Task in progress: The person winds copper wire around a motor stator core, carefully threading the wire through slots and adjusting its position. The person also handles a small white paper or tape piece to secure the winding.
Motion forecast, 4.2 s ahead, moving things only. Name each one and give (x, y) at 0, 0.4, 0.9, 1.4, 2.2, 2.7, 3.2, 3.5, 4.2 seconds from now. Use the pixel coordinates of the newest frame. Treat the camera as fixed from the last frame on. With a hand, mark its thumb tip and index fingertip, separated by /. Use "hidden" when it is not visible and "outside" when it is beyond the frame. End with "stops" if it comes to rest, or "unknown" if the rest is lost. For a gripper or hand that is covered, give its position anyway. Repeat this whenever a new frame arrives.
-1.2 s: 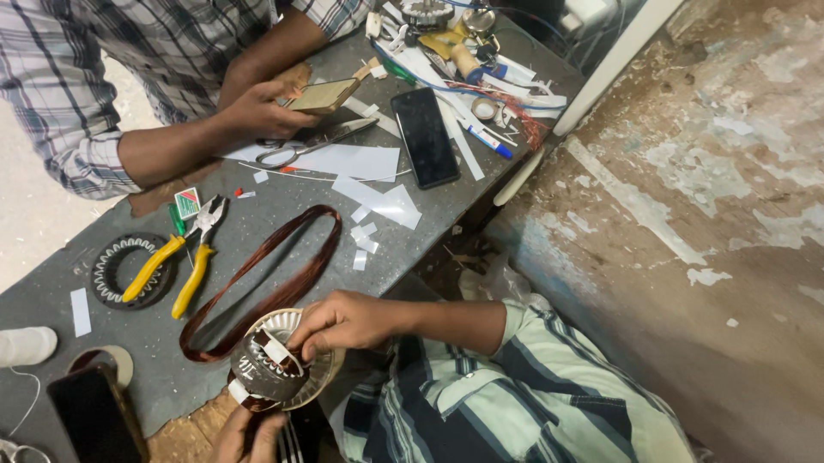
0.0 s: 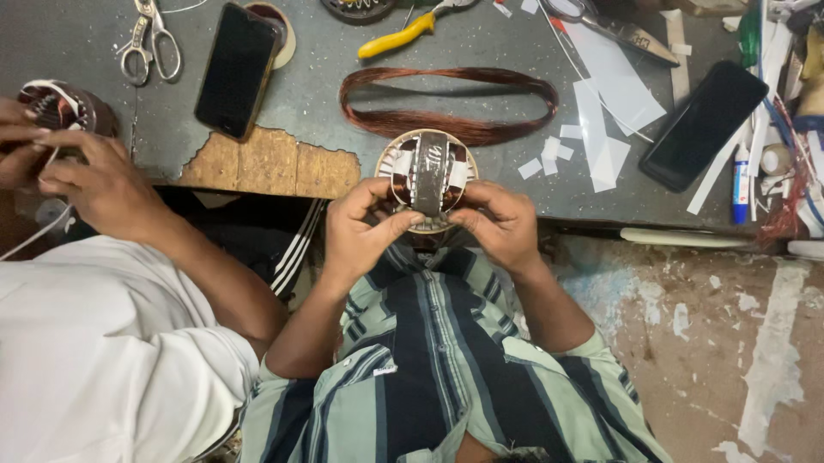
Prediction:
dark stator core with copper windings: (429, 172) (434, 173) (444, 171) (446, 167) (439, 172) stops
left hand: (417, 216)/(405, 190) (413, 221)/(400, 187) (405, 211)/(405, 186) (403, 200)/(403, 183) (416, 206)/(407, 198) (435, 215)/(409, 209) (415, 187)/(421, 118) (433, 164)/(428, 109) (375, 248)/(378, 238)
right hand: (454, 215)/(456, 196) (455, 206)/(463, 187) (442, 215)/(463, 188) (444, 210)/(462, 184) (440, 208)/(462, 185) (446, 209)/(463, 191) (490, 150)/(470, 103) (472, 148)/(457, 109) (409, 251)/(424, 228)

